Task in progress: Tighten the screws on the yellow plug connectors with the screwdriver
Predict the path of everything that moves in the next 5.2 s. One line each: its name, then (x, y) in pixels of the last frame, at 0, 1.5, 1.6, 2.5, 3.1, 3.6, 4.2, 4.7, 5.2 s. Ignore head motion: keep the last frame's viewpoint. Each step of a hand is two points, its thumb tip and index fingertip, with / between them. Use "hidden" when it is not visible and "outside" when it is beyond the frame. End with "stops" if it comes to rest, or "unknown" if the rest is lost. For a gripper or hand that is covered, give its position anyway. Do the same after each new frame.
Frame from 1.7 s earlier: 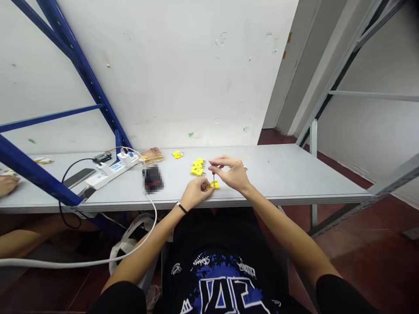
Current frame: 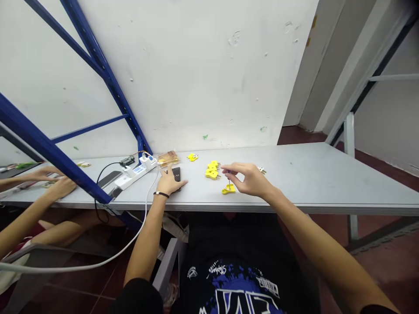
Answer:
small red-handled screwdriver: (230, 178) (231, 176) (231, 176) (237, 182) (241, 178) (247, 175) (249, 174) (266, 163) (276, 156)
left hand: (187, 182)/(170, 166) (190, 172)/(182, 161) (193, 170)/(185, 158) (230, 193)/(230, 191) (229, 192)/(231, 189) (228, 189)/(229, 190) (226, 189)/(230, 191) (241, 173)/(241, 177) (238, 164)/(244, 161)
right hand: (227, 175)/(218, 171) (228, 176)/(218, 173) (226, 177)/(219, 172) (228, 171)/(220, 167) (237, 168)/(236, 170) (243, 163)/(242, 167) (246, 162)/(246, 167) (262, 150)/(263, 157) (275, 141)/(273, 149)

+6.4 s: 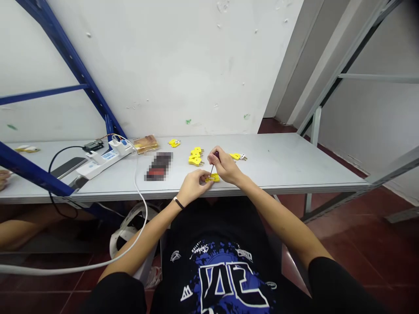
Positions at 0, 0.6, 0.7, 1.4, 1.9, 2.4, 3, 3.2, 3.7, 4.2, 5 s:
right hand: (209, 155)/(212, 160) (208, 156)/(211, 160) (208, 157)/(211, 160) (201, 162)/(206, 158) (209, 160)/(202, 148) (205, 157)/(205, 147) (206, 157)/(203, 151) (206, 159)/(200, 151) (205, 160)/(202, 153) (209, 156)/(203, 149) (209, 159)/(201, 147)

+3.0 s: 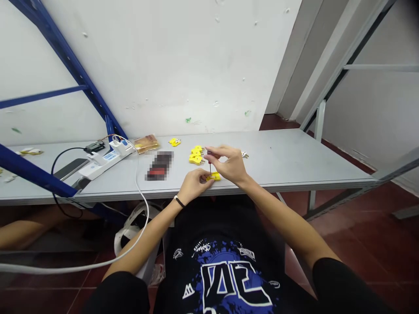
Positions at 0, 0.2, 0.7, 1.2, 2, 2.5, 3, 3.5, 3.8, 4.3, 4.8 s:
small red-handled screwdriver: (210, 165) (210, 165) (211, 164) (211, 164) (212, 164) (211, 164) (216, 157) (238, 142) (238, 142) (242, 140) (244, 138)
yellow plug connector: (214, 176) (214, 177) (214, 177) (214, 177) (215, 177) (214, 177) (214, 176) (221, 170) (224, 165) (230, 157) (232, 153)
left hand: (213, 181)/(212, 177) (214, 181)/(212, 179) (213, 181)/(213, 177) (214, 181)/(212, 177) (213, 181)/(212, 176) (213, 181)/(211, 177) (213, 181)/(212, 172) (219, 175)/(222, 165) (227, 170)/(226, 160) (229, 163)/(232, 158) (230, 158)/(232, 150)
right hand: (206, 156)/(203, 150) (206, 157)/(200, 150) (204, 159)/(202, 152) (209, 155)/(203, 148) (209, 158)/(200, 146) (208, 158)/(199, 148) (213, 153)/(205, 143) (235, 135)/(236, 130) (236, 134)/(236, 130) (242, 131)/(240, 127) (243, 130)/(241, 127)

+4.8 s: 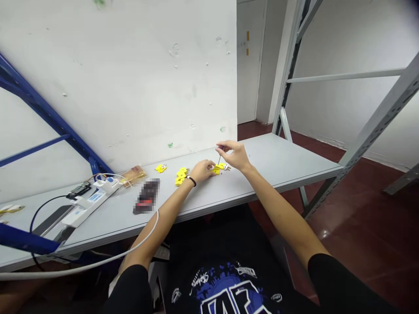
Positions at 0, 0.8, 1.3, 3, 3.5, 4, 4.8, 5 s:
small red-handled screwdriver: (220, 156) (223, 154) (224, 154) hidden hidden (203, 207) (200, 181) (200, 180)
yellow plug connector: (180, 181) (180, 181) (180, 181) (184, 185) (188, 185) (199, 188) (201, 192) (201, 191)
left hand: (215, 175)/(216, 167) (225, 176)/(222, 163) (230, 176)/(223, 162) (187, 194)/(188, 184) (190, 193)/(189, 182) (199, 195)/(202, 186) stops

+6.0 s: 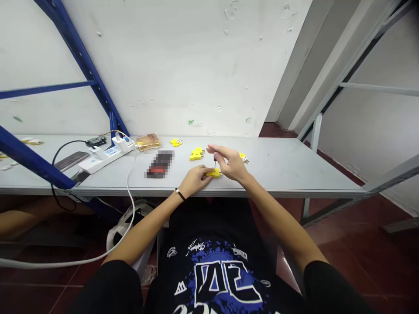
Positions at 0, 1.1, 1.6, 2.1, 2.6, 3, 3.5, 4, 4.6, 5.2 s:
small red-handled screwdriver: (215, 161) (217, 159) (217, 160) (216, 159) (218, 158) (218, 158) (218, 159) (217, 159) (218, 158) (235, 146)
right hand: (214, 154)/(206, 146) (216, 154)/(213, 140) (217, 151)/(223, 148) (214, 152)/(214, 146) (216, 150)/(214, 145) (217, 150)/(214, 143) (216, 153)/(212, 142) (216, 152)/(211, 143) (219, 150)/(214, 143) (236, 139)/(234, 132)

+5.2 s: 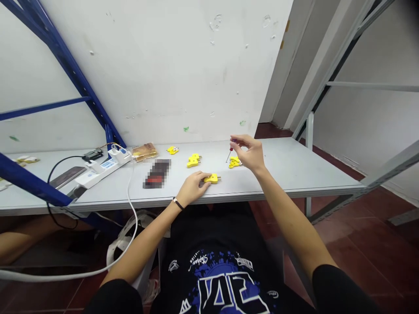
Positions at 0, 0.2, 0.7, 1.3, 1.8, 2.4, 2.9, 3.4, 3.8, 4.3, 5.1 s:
small red-handled screwdriver: (230, 151) (235, 150) (236, 158) (236, 157) (222, 163) (221, 177) (221, 177) (220, 178) (220, 177) (245, 155) (256, 143)
yellow plug cover: hidden hidden hidden hidden hidden (214, 178) (214, 179) (212, 178) (212, 178) (232, 157) (249, 169)
right hand: (230, 144)/(228, 138) (236, 142)/(235, 137) (233, 152)/(231, 148) (235, 152)/(236, 146) (223, 153)/(220, 149) (215, 187)/(214, 179) (218, 185)/(218, 181) (217, 185)/(215, 181) (216, 184)/(213, 179) (236, 164)/(235, 159) (248, 143)/(244, 146)

